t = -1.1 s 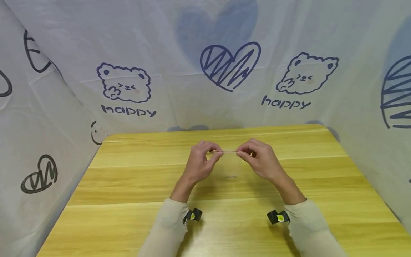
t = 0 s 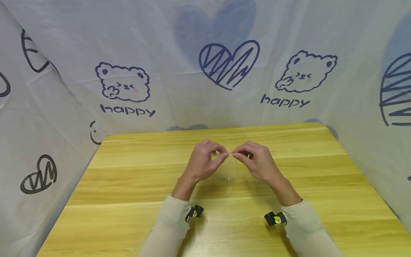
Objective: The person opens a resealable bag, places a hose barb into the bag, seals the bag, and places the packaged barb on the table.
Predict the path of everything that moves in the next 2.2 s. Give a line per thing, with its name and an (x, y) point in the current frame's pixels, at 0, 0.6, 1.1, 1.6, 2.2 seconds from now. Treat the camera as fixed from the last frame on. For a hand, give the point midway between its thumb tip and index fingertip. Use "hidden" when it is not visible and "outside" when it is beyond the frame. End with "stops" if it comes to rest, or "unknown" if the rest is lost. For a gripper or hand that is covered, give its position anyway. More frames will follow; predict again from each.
clear resealable bag containing a hose barb: (228, 167) (230, 169) (230, 168) (226, 167) (223, 173)
left hand: (225, 153) (229, 154) (221, 154) (212, 153) (209, 156)

